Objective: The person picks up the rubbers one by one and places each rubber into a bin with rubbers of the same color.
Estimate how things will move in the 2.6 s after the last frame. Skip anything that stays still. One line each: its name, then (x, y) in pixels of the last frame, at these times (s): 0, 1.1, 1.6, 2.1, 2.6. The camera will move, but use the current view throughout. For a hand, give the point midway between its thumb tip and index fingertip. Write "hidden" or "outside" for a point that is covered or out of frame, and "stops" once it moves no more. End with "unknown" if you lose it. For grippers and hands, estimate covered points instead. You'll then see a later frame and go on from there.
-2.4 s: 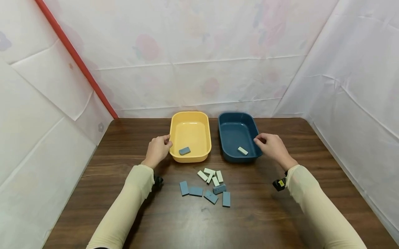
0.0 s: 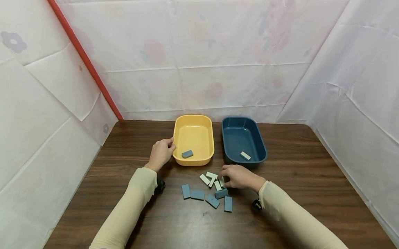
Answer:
white eraser: (222, 181) (222, 179) (222, 173) (225, 161) (228, 150)
right hand: (216, 184) (215, 182) (216, 176) (218, 164) (222, 151)

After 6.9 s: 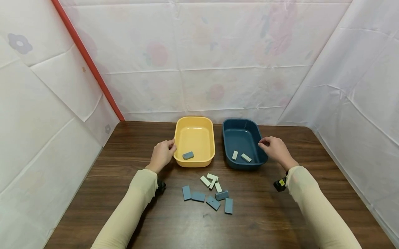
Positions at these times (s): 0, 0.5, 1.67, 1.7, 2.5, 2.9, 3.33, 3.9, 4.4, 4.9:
blue-gray eraser: (186, 193) (186, 193) (186, 193) (186, 193) (186, 193) (186, 193) (187, 193) (187, 193) (186, 186) (185, 160)
left hand: (170, 142) (170, 142) (170, 143) (170, 143) (187, 172) (185, 188) (184, 195) (183, 196) (182, 188) (180, 163)
right hand: (255, 145) (261, 148) (260, 152) stops

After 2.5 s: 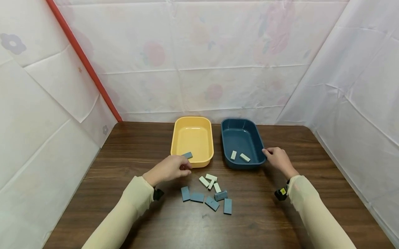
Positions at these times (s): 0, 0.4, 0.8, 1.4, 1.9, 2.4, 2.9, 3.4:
blue-gray eraser: (185, 194) (185, 194) (186, 193) (186, 193) (184, 187) (183, 160) (179, 145) (182, 145)
left hand: (185, 173) (184, 188) (182, 196) (181, 197) (180, 189) (179, 164) (175, 148) (178, 148)

